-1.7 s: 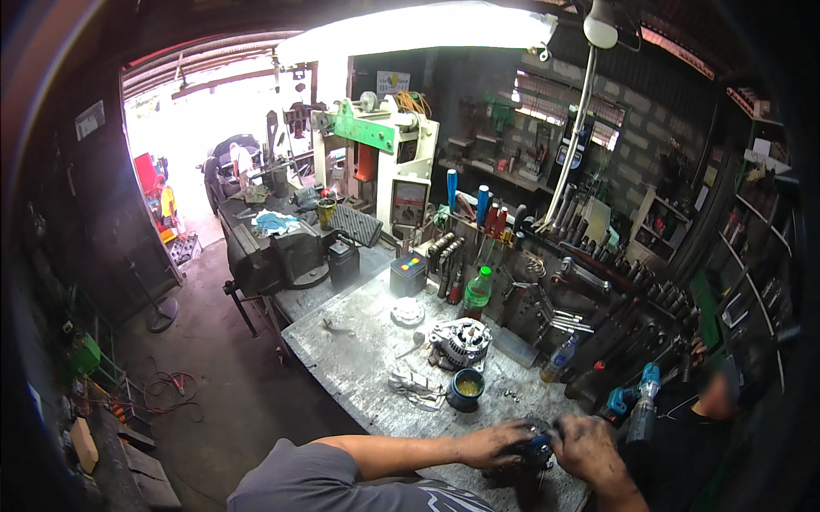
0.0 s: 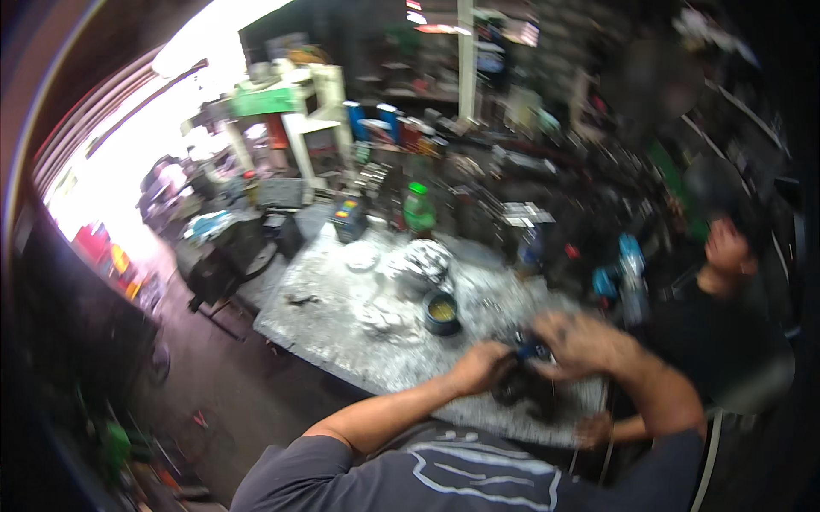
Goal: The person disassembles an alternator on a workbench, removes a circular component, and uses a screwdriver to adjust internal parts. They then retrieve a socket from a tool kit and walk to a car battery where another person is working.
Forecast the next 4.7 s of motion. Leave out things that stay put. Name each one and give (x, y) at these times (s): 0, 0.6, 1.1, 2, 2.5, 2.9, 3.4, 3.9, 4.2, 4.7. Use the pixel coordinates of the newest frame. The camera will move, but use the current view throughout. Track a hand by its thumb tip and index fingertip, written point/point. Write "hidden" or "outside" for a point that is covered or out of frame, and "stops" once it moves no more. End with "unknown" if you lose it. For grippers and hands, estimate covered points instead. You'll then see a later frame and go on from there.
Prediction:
dark alternator: (523, 379) (509, 373) (505, 375) (501, 375) (500, 373) (509, 374) (517, 368) (512, 355) stops
round black alternator cover: (519, 367) (514, 364) hidden hidden hidden (511, 362) (527, 351) (514, 307) (494, 277) (488, 294)
blue-handled screwdriver: (529, 348) (529, 348) hidden hidden hidden (539, 350) (585, 361) (554, 372) (560, 387) (575, 414)
left hand: (509, 367)/(515, 358) (509, 356)/(510, 346) (512, 357)/(513, 344) (507, 357)/(506, 347) (503, 355)/(506, 340) (504, 367)/(508, 341) (509, 376)/(533, 326) (510, 335)/(513, 286) (497, 300)/(488, 261) (493, 312)/(483, 275)
right hand: (532, 367)/(526, 329) (530, 353)/(523, 329) (526, 359)/(515, 325) (519, 349)/(519, 325) (518, 345)/(523, 323) (528, 331)/(526, 310) (574, 336)/(572, 327) (543, 374)/(551, 364) (553, 396)/(560, 382) (563, 411)/(572, 397)

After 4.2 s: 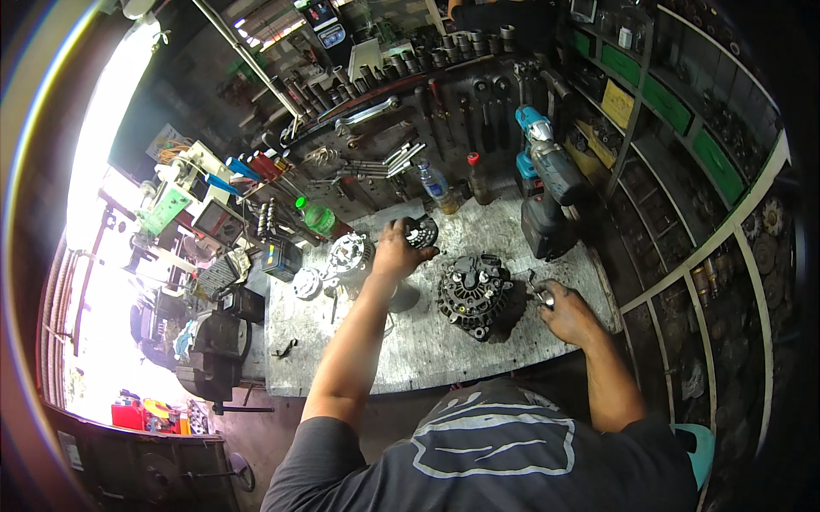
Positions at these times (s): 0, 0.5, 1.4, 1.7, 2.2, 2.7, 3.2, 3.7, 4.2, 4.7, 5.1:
round black alternator cover: (418, 233) (433, 247) (425, 250) stops
blue-handled screwdriver: (543, 297) (570, 318) (564, 304) (556, 303) (501, 274) (493, 275) (485, 274) stops
left hand: (432, 252)/(404, 223) (447, 260)/(418, 233) (451, 314)/(430, 265) (483, 329)/(457, 269) (482, 327)/(462, 269) (482, 327)/(465, 269) (482, 324)/(466, 271) (484, 322)/(472, 279) (485, 327)/(460, 276) (483, 328)/(465, 275) (476, 327)/(465, 272)
right hand: (541, 310)/(541, 291) (555, 322)/(558, 302) (563, 274)/(558, 265) (572, 266)/(563, 260) (514, 239)/(503, 238) (506, 241)/(495, 243) (481, 259)/(487, 255) (483, 258)/(487, 252) (492, 258)/(494, 266) (482, 289)/(488, 288) (488, 259)/(491, 254)

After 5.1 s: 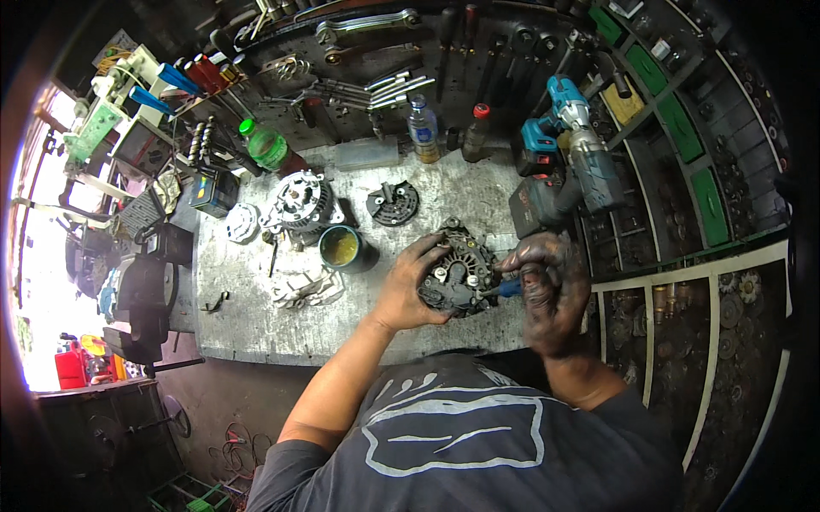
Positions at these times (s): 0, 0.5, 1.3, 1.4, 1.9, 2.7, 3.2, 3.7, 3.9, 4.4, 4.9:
blue-handled screwdriver: (507, 289) (497, 300) (484, 263) (486, 262) (487, 262) (483, 266) (533, 274) (564, 337) (568, 333) (561, 324) (515, 253)
left hand: (448, 311)/(447, 247) (454, 312)/(445, 249) (453, 331)/(448, 263) (456, 331)/(447, 263) (456, 332)/(445, 265) (455, 335)/(446, 268) (454, 318)/(440, 258) (450, 307)/(433, 247) (449, 306)/(433, 245) (447, 305)/(428, 244) (394, 337)/(359, 295)
right hand: (518, 276)/(518, 265) (521, 299)/(515, 305) (495, 344)/(507, 328) (494, 343)/(507, 323) (500, 338)/(511, 325) (502, 346)/(515, 327) (547, 295)/(532, 300) (610, 309)/(589, 311) (610, 308)/(584, 308) (572, 290)/(562, 285) (513, 260)/(521, 235)

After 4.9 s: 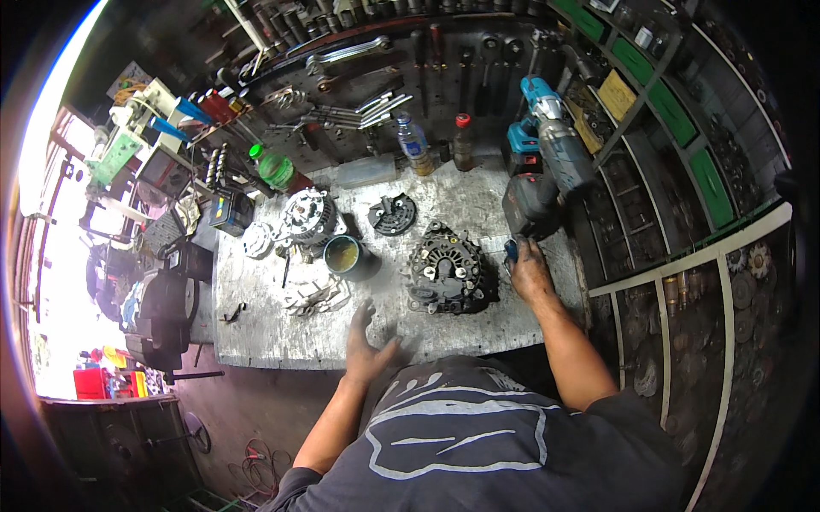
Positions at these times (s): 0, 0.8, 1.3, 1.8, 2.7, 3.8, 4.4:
blue-handled screwdriver: (512, 253) (532, 265) stops
left hand: (398, 340)/(363, 300) (372, 348)/(360, 330) stops
right hand: (512, 262)/(518, 237) (516, 320)/(523, 303) (510, 317)/(511, 310) stops

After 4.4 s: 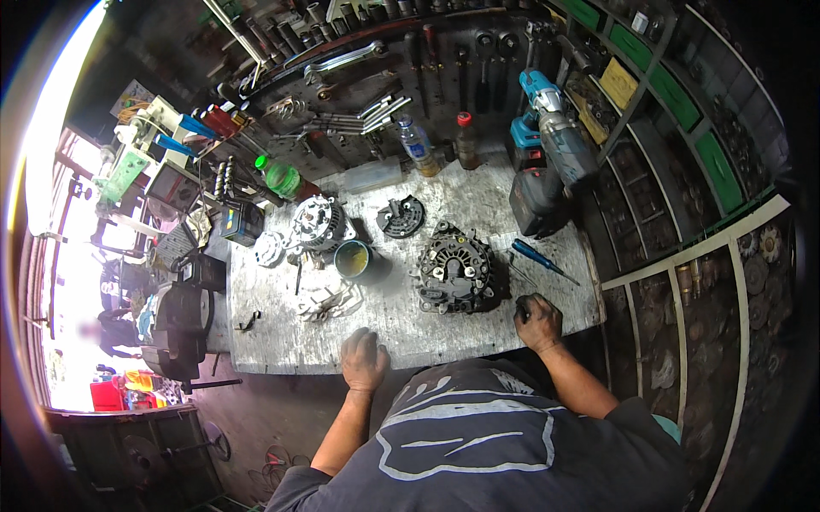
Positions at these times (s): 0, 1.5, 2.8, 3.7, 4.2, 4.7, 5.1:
left hand: (380, 349)/(373, 335) (470, 309)/(427, 250) (483, 500)/(487, 507) outside (534, 428)/(547, 414) outside/(565, 511) outside
right hand: (521, 310)/(522, 304) (472, 310)/(475, 250) (430, 390)/(425, 383) (353, 400)/(357, 396) (336, 451)/(335, 448) outside outside

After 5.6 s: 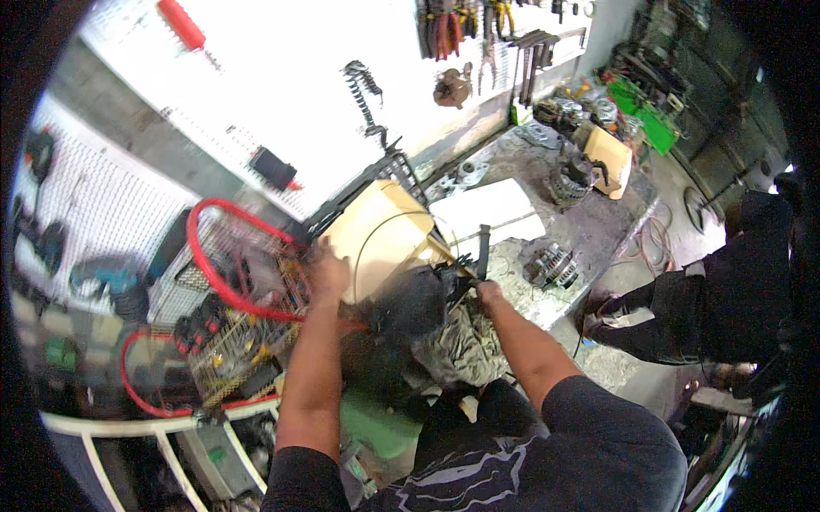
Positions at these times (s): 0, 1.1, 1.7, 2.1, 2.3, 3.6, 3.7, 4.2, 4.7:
flat cardboard box: (378, 237) (507, 203) stops
black face shield with headband: (415, 301) (534, 244) (506, 240) stops
small metal socket: hidden hidden hidden hidden (347, 240) (352, 243) (366, 251) (448, 351) (406, 404)
left hand: (346, 259)/(325, 237) (504, 228)/(496, 218) (400, 382)/(390, 371) (407, 410)/(396, 403) (412, 406)/(402, 400) (408, 437)/(396, 432) (408, 436)/(396, 431) (417, 405)/(410, 397) (387, 385)/(387, 380)
right hand: (471, 290)/(473, 290) (557, 244)/(558, 237) (453, 303)/(457, 293) (447, 275)/(450, 270) (429, 270)/(434, 264) (356, 219)/(347, 221) (368, 228)/(358, 230) (444, 357)/(441, 350) (425, 339)/(418, 332)

